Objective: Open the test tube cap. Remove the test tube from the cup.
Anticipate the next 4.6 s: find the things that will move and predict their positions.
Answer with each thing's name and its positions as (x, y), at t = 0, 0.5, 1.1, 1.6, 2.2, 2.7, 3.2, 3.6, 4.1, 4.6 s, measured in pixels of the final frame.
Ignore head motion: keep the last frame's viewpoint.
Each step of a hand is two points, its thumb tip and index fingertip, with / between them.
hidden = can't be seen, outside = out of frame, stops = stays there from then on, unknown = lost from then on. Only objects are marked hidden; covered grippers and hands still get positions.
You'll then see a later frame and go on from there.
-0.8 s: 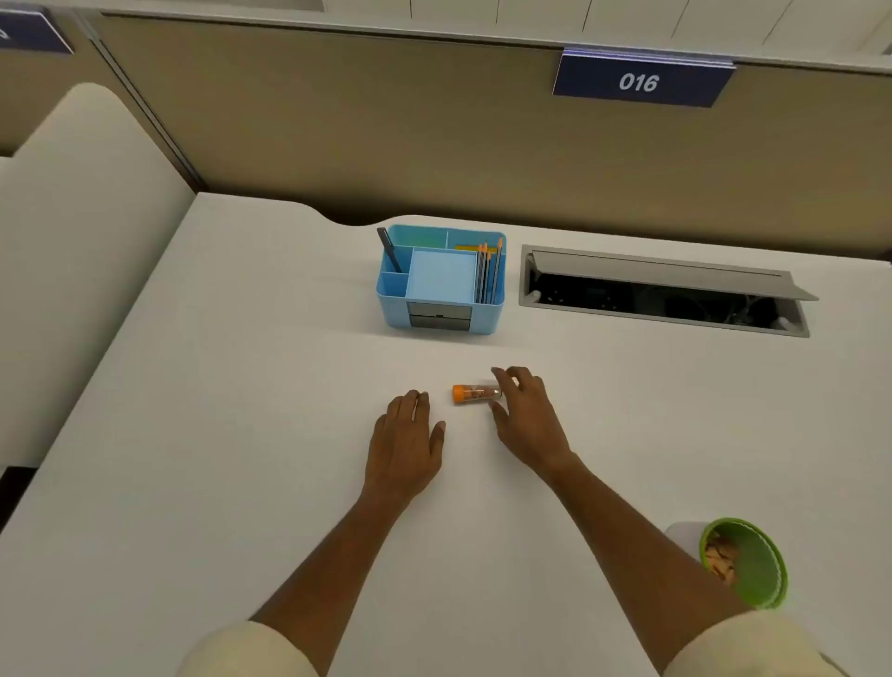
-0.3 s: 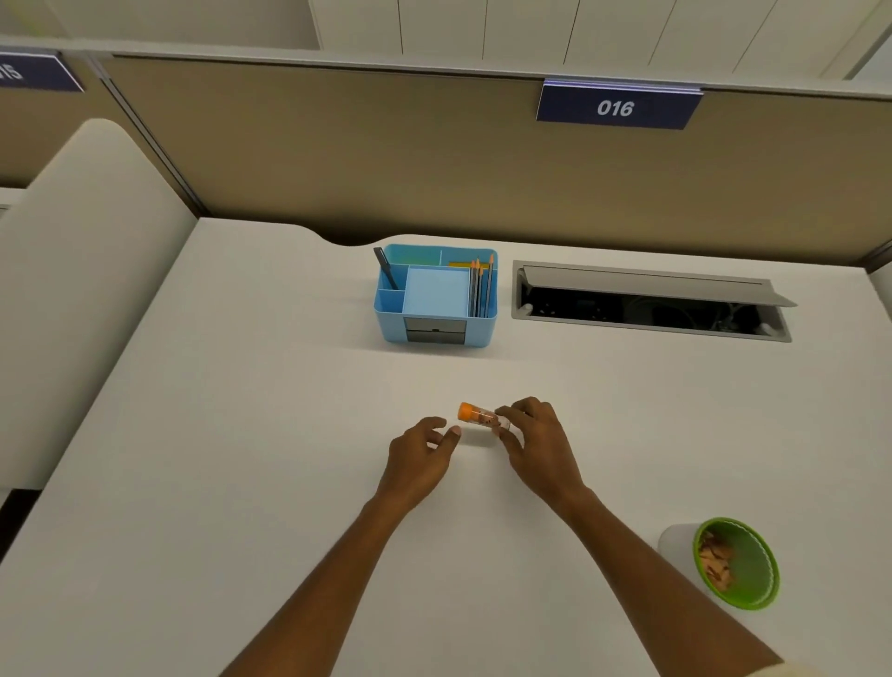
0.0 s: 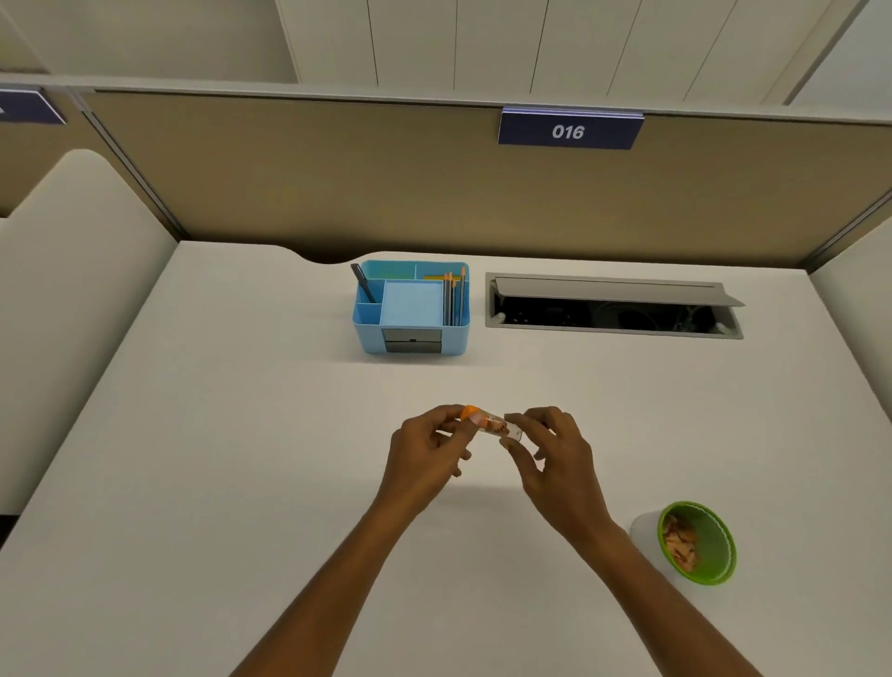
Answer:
clear test tube: (500, 427) (576, 470) (603, 512) (615, 515) (700, 515) (736, 557) (736, 560) (734, 554) (732, 551) (700, 531)
orange test tube cap: (471, 415) (557, 447) (587, 475) (605, 488) (616, 492) (608, 506) (600, 516) (591, 523) (590, 522) (589, 508)
left hand: (474, 413)/(471, 408) (560, 446)/(565, 450) (585, 470)/(592, 482) (603, 481)/(611, 488) (603, 484)/(618, 472) (594, 501)/(605, 486) (588, 509)/(596, 493) (579, 519)/(585, 502) (578, 516)/(585, 500) (575, 501)/(581, 485)
right hand: (509, 442)/(507, 420) (559, 466)/(543, 441) (584, 487)/(569, 477) (588, 498)/(596, 451) (691, 528)/(689, 501) (742, 568)/(732, 539) (734, 569)/(736, 544) (732, 568)/(743, 528) (728, 561)/(733, 535) (703, 556)/(723, 534)

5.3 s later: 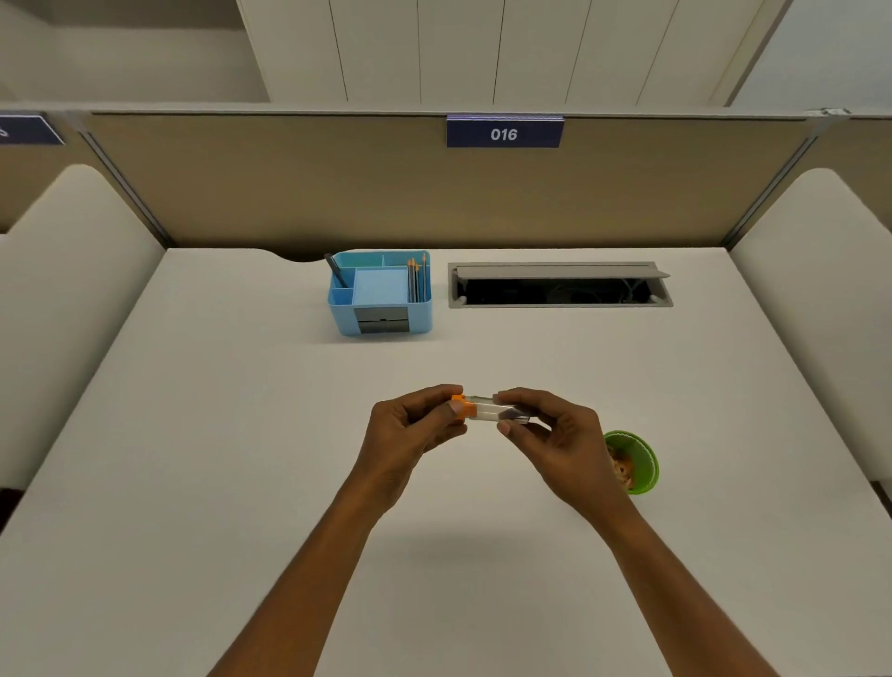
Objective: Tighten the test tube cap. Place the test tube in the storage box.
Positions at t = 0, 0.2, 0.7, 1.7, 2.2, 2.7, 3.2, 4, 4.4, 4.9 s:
clear test tube: (498, 410) (489, 412) (480, 411) (463, 405) (462, 403) (451, 406) (443, 408) (457, 383) (458, 377) (429, 336)
orange test tube cap: (463, 406) (454, 409) (448, 407) (433, 400) (432, 402) (426, 407) (420, 407) (430, 380) (431, 369) (409, 329)
left hand: (457, 400)/(462, 387) (446, 402)/(453, 391) (443, 405)/(450, 384) (427, 397)/(435, 377) (422, 389)/(435, 383) (426, 377)/(439, 409) (421, 378)/(425, 426) (419, 348)/(434, 367) (425, 362)/(432, 362) (404, 329)/(404, 323)
right hand: (504, 424)/(502, 396) (491, 424)/(487, 396) (484, 420)/(480, 395) (469, 413)/(462, 393) (463, 418)/(460, 394) (463, 413)/(454, 400) (455, 419)/(449, 399) (465, 393)/(461, 371) (461, 385)/(460, 364) (433, 345)/(430, 323)

